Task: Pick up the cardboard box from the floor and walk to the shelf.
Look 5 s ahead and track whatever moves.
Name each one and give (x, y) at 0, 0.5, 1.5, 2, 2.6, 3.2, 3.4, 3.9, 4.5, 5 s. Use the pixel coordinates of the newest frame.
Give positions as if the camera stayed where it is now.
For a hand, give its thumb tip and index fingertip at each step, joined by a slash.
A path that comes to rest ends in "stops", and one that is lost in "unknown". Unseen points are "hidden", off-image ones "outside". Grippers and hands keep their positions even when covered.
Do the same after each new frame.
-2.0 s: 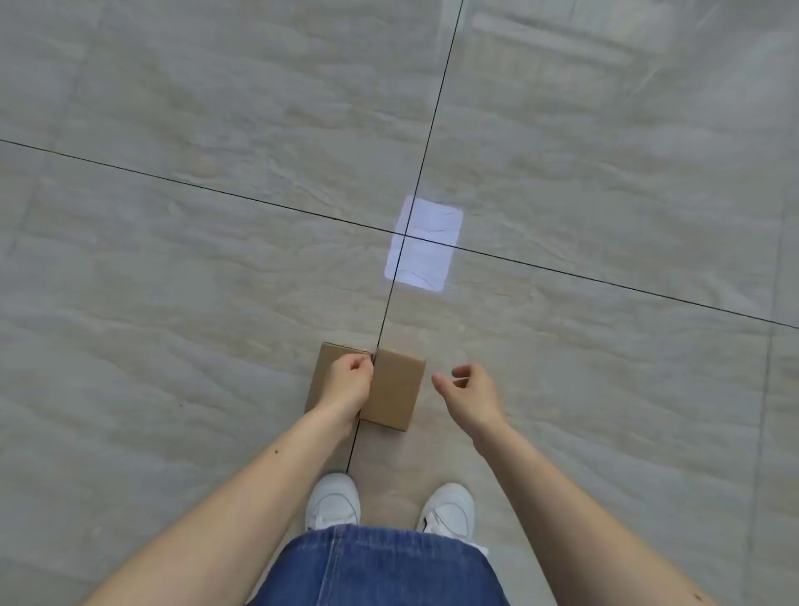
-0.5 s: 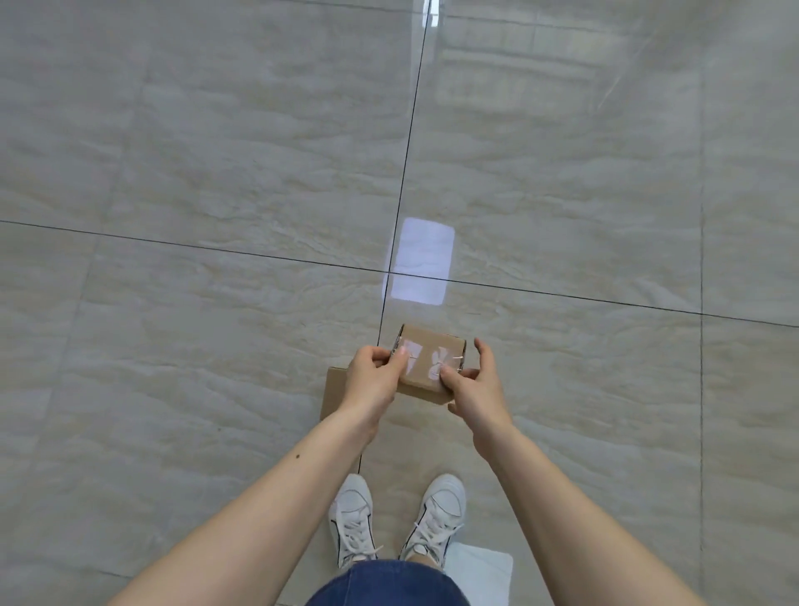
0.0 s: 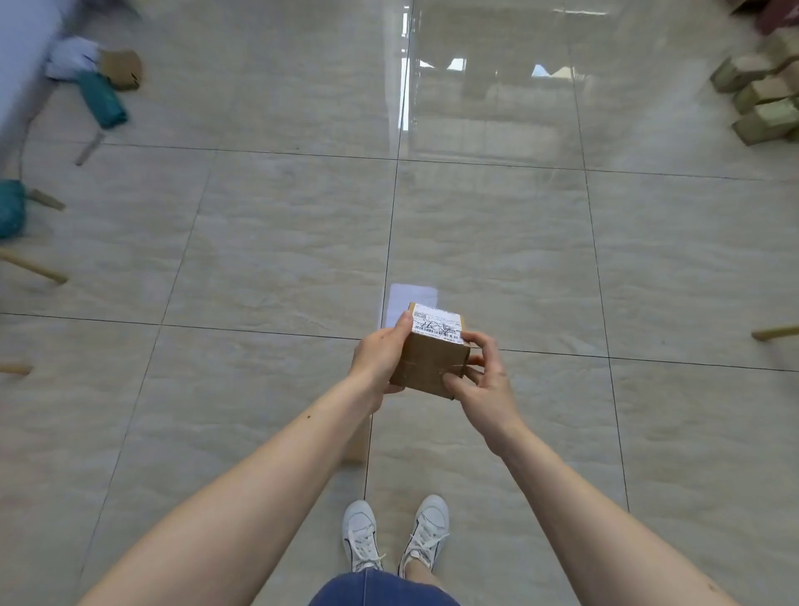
small cardboard box with white shipping label: (432, 351) (443, 332) (489, 310) (475, 310) (491, 295) (634, 127) (647, 1) outside outside outside
left hand: (411, 312)/(415, 332) (440, 337)/(407, 336) (452, 249)/(401, 276) (430, 270)/(407, 255) (457, 274)/(441, 241) (596, 105)/(546, 101) outside outside outside outside
right hand: (445, 378)/(453, 335) (471, 325)/(486, 334) (540, 293)/(523, 307) (536, 292)/(514, 303) (565, 256)/(542, 274) (688, 118)/(643, 157) outside/(651, 55) outside outside outside

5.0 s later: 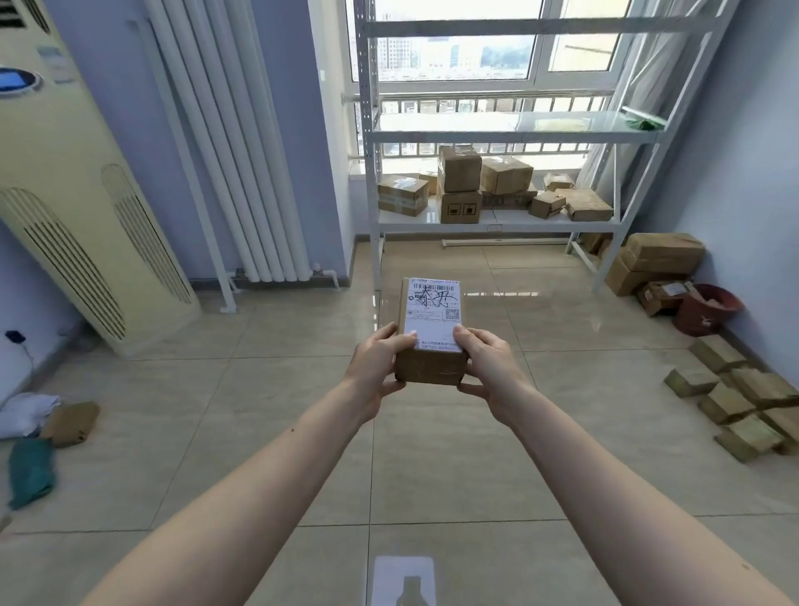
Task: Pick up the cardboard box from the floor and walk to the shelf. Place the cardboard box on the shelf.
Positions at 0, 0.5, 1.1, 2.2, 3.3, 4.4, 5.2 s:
small cardboard box with white shipping label: (432, 331) (431, 229) (420, 160) (422, 109) (416, 111) stops
left hand: (416, 335)/(417, 322) (420, 230)/(411, 229) (413, 163)/(408, 164) (417, 112)/(418, 116) (413, 112)/(413, 115) (410, 115)/(409, 111) (409, 115)/(401, 112)
right hand: (454, 327)/(450, 332) (444, 227)/(445, 233) (429, 159)/(434, 166) (427, 108)/(429, 112) (422, 110)/(425, 118) (419, 114)/(422, 109) (419, 112)/(427, 109)

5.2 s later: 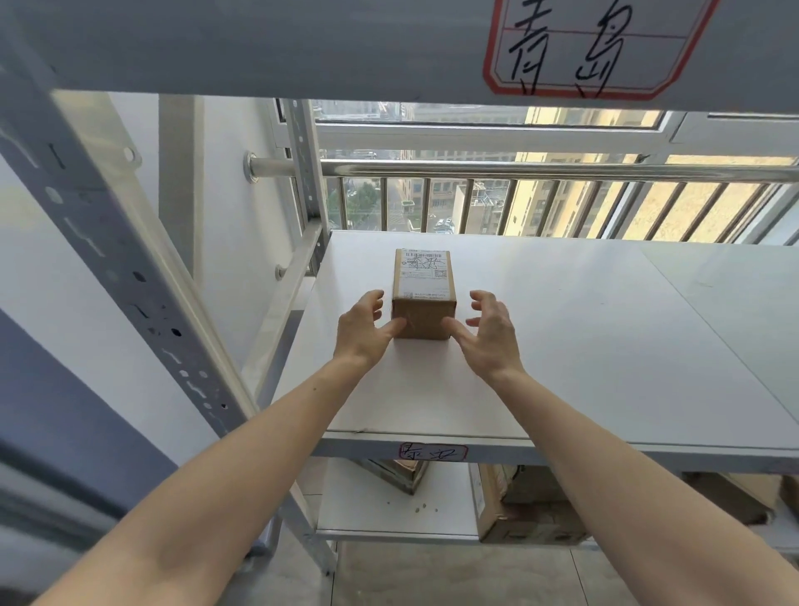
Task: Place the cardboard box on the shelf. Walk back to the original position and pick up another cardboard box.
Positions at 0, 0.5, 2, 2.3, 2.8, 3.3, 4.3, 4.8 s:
left hand: (406, 322)/(381, 295) (369, 337)/(350, 328) unknown
right hand: (444, 320)/(469, 297) (417, 330)/(425, 329) unknown

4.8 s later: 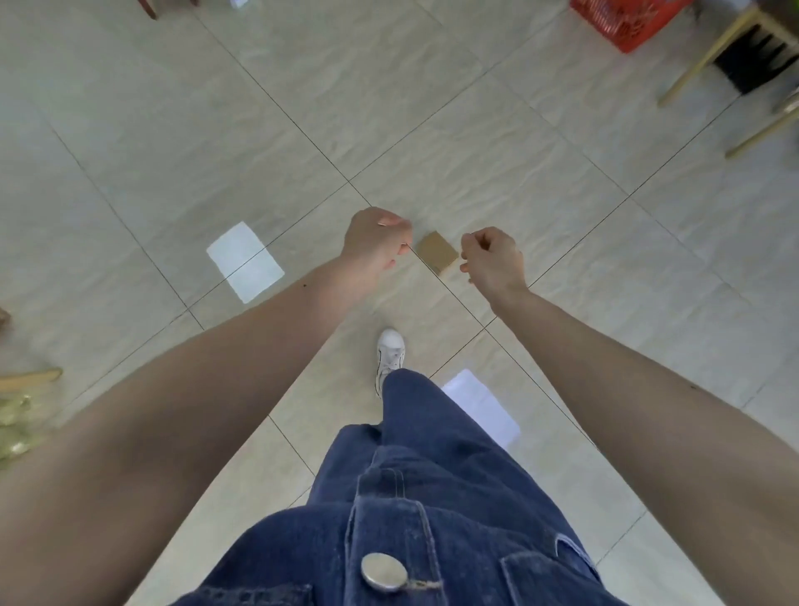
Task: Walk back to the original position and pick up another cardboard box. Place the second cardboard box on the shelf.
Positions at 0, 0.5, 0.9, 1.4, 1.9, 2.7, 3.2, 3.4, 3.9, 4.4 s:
small taped cardboard box with white shipping label: (436, 252) (436, 252) (436, 252) (436, 252) (436, 252) (436, 252) (437, 254) (437, 253) (447, 218) (471, 138)
left hand: (410, 227)/(407, 226) (401, 97)/(403, 95) (408, 56)/(413, 58) (496, 75)/(497, 77) (508, 123)/(507, 123) (452, 240)/(459, 238) (444, 258)/(451, 258) (444, 256)/(450, 258) (453, 225)/(463, 225) (481, 140)/(497, 157)
right hand: (466, 238)/(461, 252) (448, 120)/(443, 141) (448, 95)/(442, 108) (495, 118)/(488, 116) (489, 161)/(485, 164) (438, 248)/(426, 263) (439, 260)/(431, 272) (438, 260)/(433, 268) (440, 224)/(441, 239) (454, 129)/(458, 176)

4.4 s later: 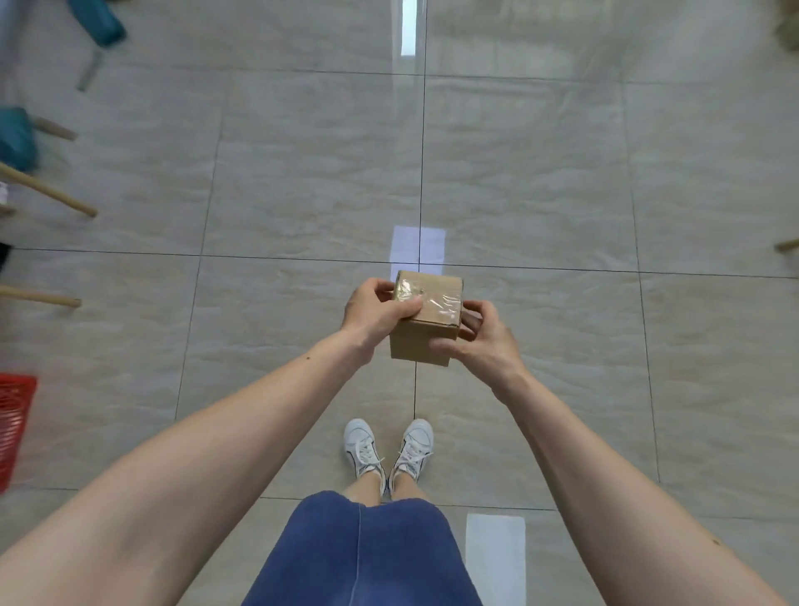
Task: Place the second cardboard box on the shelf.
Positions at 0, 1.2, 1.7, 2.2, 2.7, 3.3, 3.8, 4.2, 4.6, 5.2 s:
small taped cardboard box with white shipping label: (426, 317) (450, 244) (441, 240) (468, 224) (475, 208) (479, 192) (494, 167) (530, 75) outside outside
left hand: (425, 301)/(401, 291) (430, 209)/(397, 195) (432, 201)/(378, 176) (456, 179)/(372, 172) (428, 169)/(389, 191) (424, 143)/(410, 145) (460, 151)/(452, 153) (503, 68)/(462, 64) outside outside
right hand: (428, 347)/(453, 307) (460, 241)/(513, 205) (486, 227)/(495, 209) (514, 206)/(514, 225) (523, 192)/(539, 220) (545, 147)/(556, 184) (518, 143)/(552, 169) (577, 63)/(572, 89) outside outside

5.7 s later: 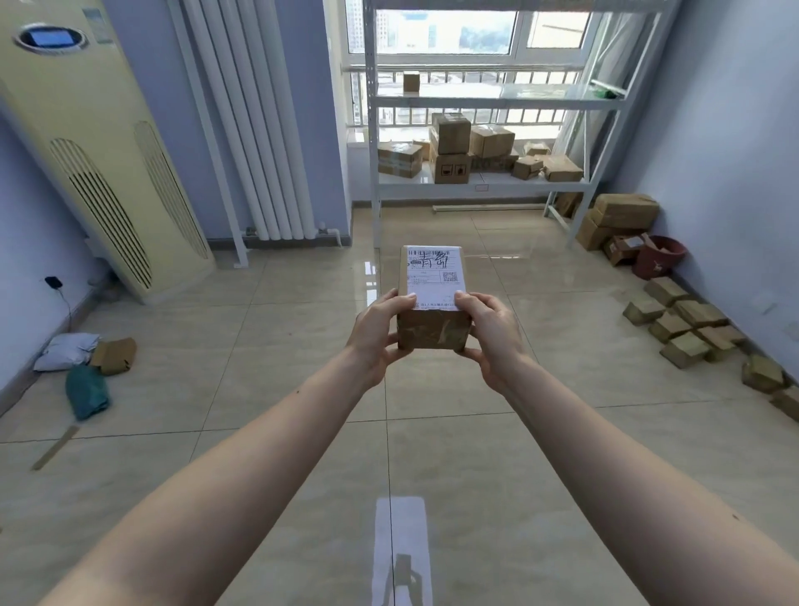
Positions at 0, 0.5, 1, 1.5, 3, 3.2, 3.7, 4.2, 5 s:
small taped cardboard box with white shipping label: (433, 297) (412, 194) (415, 148) (422, 111) (424, 8) outside stops
left hand: (418, 299)/(423, 293) (401, 189)/(398, 191) (406, 144)/(404, 148) (415, 108)/(414, 111) (420, 10)/(414, 5) outside outside outside outside
right hand: (456, 294)/(456, 295) (428, 191)/(428, 195) (426, 145)/(428, 149) (431, 109)/(432, 113) (428, 11)/(433, 6) outside outside outside outside

